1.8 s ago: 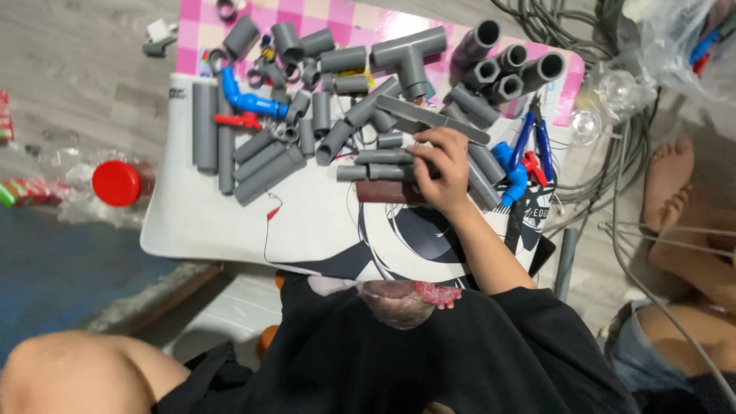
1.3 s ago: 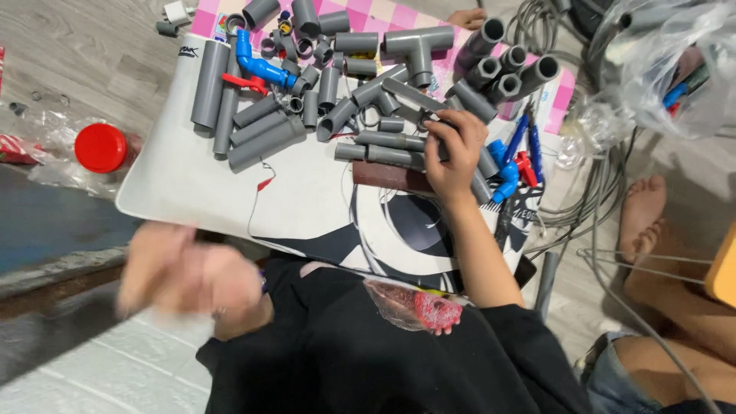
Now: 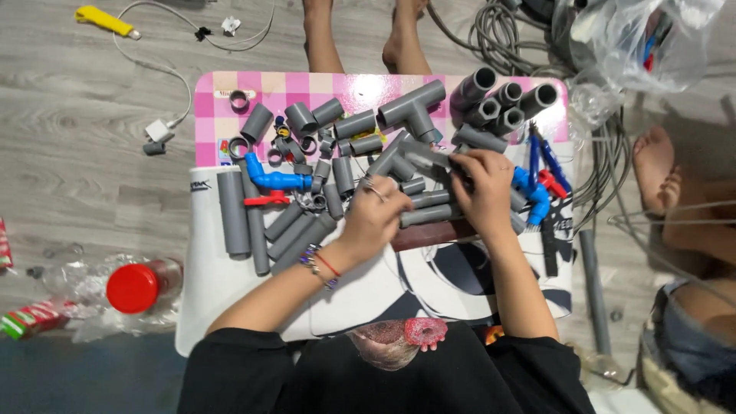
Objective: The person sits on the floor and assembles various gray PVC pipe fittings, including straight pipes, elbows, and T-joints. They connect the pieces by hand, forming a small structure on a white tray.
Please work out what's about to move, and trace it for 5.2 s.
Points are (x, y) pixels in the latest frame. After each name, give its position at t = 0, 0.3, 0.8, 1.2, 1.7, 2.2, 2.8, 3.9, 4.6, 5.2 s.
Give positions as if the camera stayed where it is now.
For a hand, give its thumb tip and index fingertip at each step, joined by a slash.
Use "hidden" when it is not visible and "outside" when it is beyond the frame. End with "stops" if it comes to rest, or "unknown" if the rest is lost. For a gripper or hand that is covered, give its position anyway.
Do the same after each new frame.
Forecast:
long gray nail file: (435, 159) (466, 142) (552, 135) (531, 137) (452, 156) (454, 159) (460, 164) stops
left hand: (398, 204)/(406, 207) (426, 230)/(423, 221) (403, 230)/(417, 218) (407, 226)/(422, 217) (368, 228)/(395, 213) (377, 212)/(380, 193) (400, 236)/(403, 225) (414, 268)/(422, 246) (419, 286)/(425, 258) (416, 287)/(428, 256)
right hand: (455, 173)/(453, 157) (474, 164)/(482, 147) (557, 148)/(568, 141) (534, 149)/(548, 142) (467, 162)/(471, 158) (476, 160)/(481, 157) (589, 160)/(578, 152) (551, 159)/(539, 151) (354, 213)/(372, 170) (360, 227)/(381, 194)

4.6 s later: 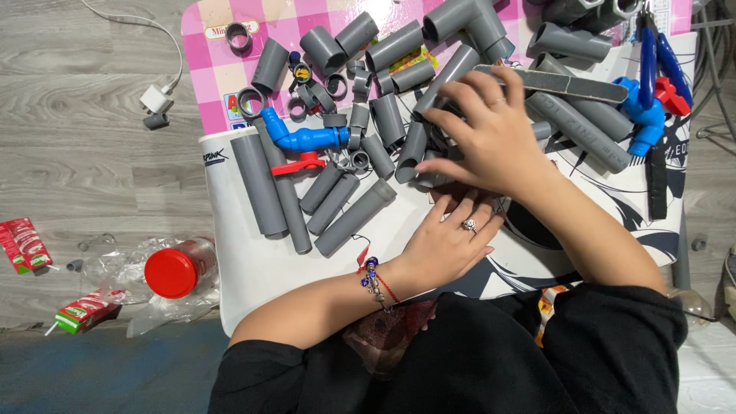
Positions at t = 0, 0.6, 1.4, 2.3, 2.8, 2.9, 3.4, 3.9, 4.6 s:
gray PVC pipe with slanted end: (412, 152) (435, 160) (518, 183) (526, 173) (484, 195) (483, 195) (492, 181) (495, 189) (492, 199)
left hand: (494, 248)/(501, 213) (490, 249)/(504, 212) (487, 246)/(504, 214) (498, 236)/(500, 200) (474, 206)/(491, 181) (469, 203)/(490, 180) (464, 202)/(476, 164) (457, 202)/(474, 184) (461, 201)/(477, 178)
right hand: (411, 171)/(430, 110) (423, 188)/(448, 141) (497, 195)/(497, 183) (550, 166)/(518, 147) (504, 202)/(470, 184) (504, 203)/(471, 186) (496, 198)/(491, 166) (483, 200)/(480, 186) (479, 207)/(478, 196)

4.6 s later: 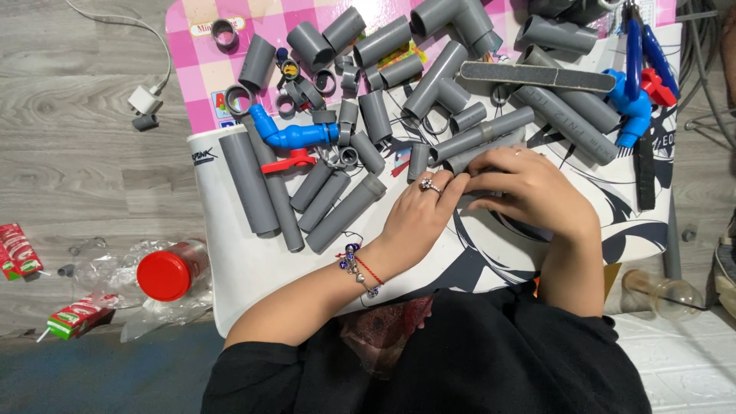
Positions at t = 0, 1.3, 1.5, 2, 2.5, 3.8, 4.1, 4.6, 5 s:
gray PVC pipe with slanted end: (481, 193) (489, 179) stops
right hand: (468, 202)/(467, 190) (472, 183)/(479, 163) (472, 182)/(479, 163) stops

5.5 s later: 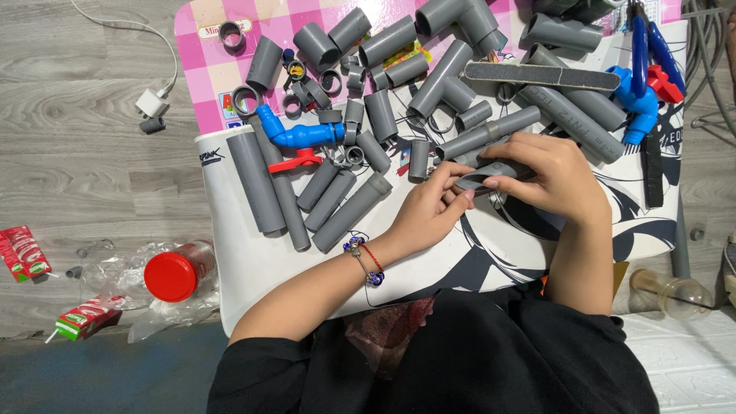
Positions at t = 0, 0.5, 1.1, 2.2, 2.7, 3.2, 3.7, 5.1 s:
gray PVC pipe with slanted end: (492, 174) (494, 174) (496, 173) (480, 182) (503, 208) (499, 187) (507, 169) (500, 176)
left hand: (468, 192)/(472, 174) (470, 193)/(473, 175) (471, 195)/(470, 166) (480, 199)/(476, 151) (499, 227)/(502, 174) (470, 194)/(487, 156) (481, 196)/(488, 151) (477, 184)/(472, 169)
right hand: (480, 176)/(485, 158) (487, 181)/(484, 155) (489, 182)/(491, 158) (471, 196)/(477, 169) (492, 222)/(493, 191) (486, 195)/(495, 168) (478, 171)/(490, 138) (476, 174)/(482, 145)

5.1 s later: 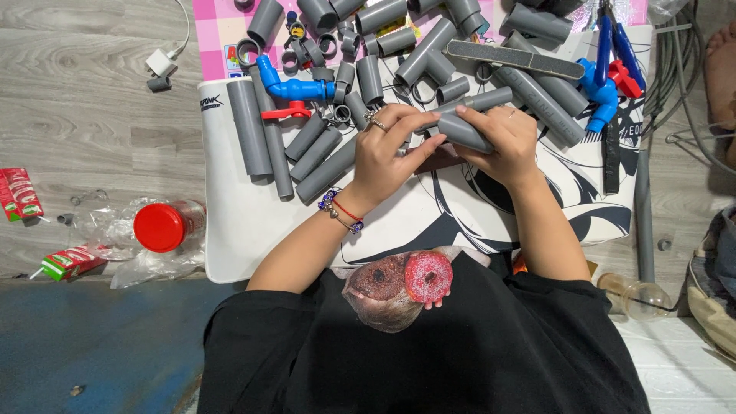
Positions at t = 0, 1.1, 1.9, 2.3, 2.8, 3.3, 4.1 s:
gray PVC pipe with slanted end: (467, 132) (468, 133) (467, 132) (467, 132) (466, 132) (487, 138) (480, 154)
left hand: (444, 134)/(439, 116) (443, 135)/(444, 105) (443, 135)/(437, 114) (444, 132)/(444, 108) (441, 133)/(446, 101) (443, 146)/(420, 139) (433, 165)/(420, 155)
right hand: (448, 135)/(455, 107) (448, 137)/(456, 107) (449, 137)/(454, 107) (449, 139)/(456, 108) (447, 140)/(453, 111) (472, 144)/(470, 123) (472, 163)/(462, 141)

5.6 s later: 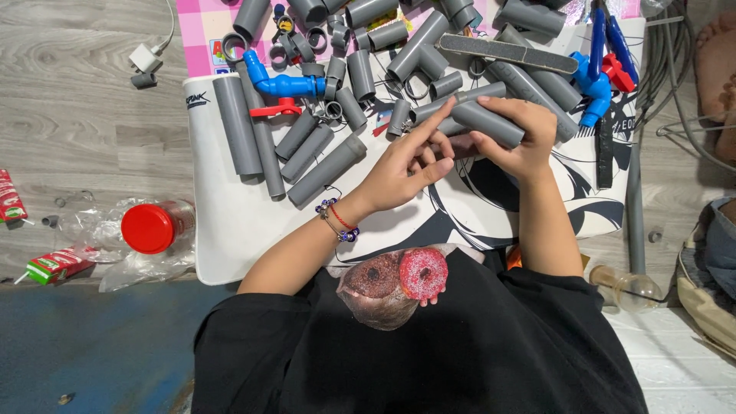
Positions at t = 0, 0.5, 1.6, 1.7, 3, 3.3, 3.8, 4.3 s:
gray PVC pipe with slanted end: (488, 122) (486, 121) (486, 121) (487, 120) (474, 146) (473, 145) (452, 158) (477, 140)
left hand: (450, 162)/(450, 104) (450, 158)/(449, 102) (451, 158)/(449, 103) (449, 159)/(448, 105) (431, 169)/(421, 143) (431, 168)/(421, 141) (431, 170)/(420, 142) (451, 155)/(435, 151)
right hand: (467, 128)/(480, 97) (467, 127)/(479, 96) (466, 127)/(477, 98) (468, 125)/(480, 94) (458, 153)/(456, 138) (461, 152)/(457, 136) (440, 165)/(436, 149) (473, 137)/(467, 118)

